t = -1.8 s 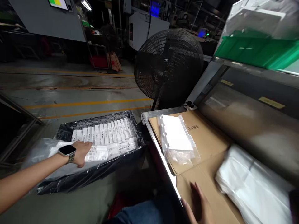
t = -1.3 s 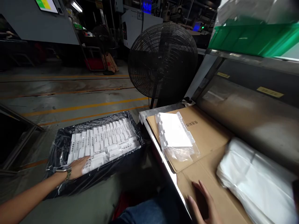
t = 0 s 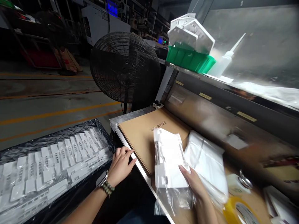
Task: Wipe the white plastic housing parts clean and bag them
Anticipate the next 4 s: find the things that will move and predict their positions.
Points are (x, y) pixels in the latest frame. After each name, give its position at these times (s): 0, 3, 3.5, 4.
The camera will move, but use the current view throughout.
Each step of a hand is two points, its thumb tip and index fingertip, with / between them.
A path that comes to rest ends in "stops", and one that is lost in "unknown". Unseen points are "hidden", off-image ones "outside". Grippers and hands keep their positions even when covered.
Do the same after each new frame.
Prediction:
bagged white plastic housing: (171, 165) (161, 145) stops
printed brown cardboard sheet: (147, 134) hidden hidden (52, 172)
right hand: (180, 164)/(176, 164) (167, 148)/(165, 149) stops

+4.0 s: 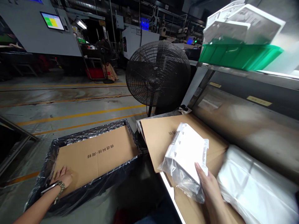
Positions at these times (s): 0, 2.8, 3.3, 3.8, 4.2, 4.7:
bagged white plastic housing: (186, 157) hidden hidden (204, 152) stops

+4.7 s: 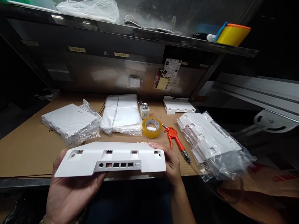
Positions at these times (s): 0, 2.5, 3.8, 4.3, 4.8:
white plastic housing: (112, 159) (109, 157) (93, 154) (103, 134) (93, 145)
small white wipe: hidden hidden (151, 130) (158, 130) (153, 106)
left hand: (71, 150)/(81, 142) (81, 156)/(85, 154) (77, 180)/(84, 166) outside/(71, 131) (64, 151)/(76, 134)
right hand: (157, 154)/(153, 147) (154, 156)/(149, 145) (146, 125)/(147, 132) (147, 133)/(153, 135) (152, 102)/(152, 106)

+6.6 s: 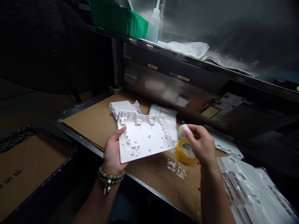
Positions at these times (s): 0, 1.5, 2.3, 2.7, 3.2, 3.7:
white plastic housing: (145, 136) (128, 147) (135, 163) (147, 156) (159, 160) (151, 147)
small white wipe: (185, 129) (190, 162) (188, 144) (192, 140) (177, 135) (186, 148)
left hand: (126, 129)/(136, 125) (107, 137)/(114, 132) (114, 150)/(121, 136) (130, 151)/(129, 130) (161, 149)/(154, 131) (131, 136)/(137, 130)
right hand: (184, 129)/(185, 127) (191, 169)/(189, 162) (192, 146)/(187, 141) (194, 145)/(193, 141) (177, 141)/(177, 135) (186, 146)/(185, 146)

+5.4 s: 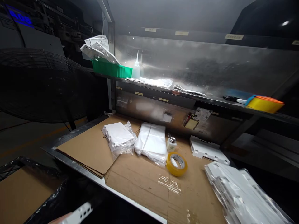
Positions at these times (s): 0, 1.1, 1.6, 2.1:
orange air blow gun: hidden (186, 197) (221, 179) (221, 179)

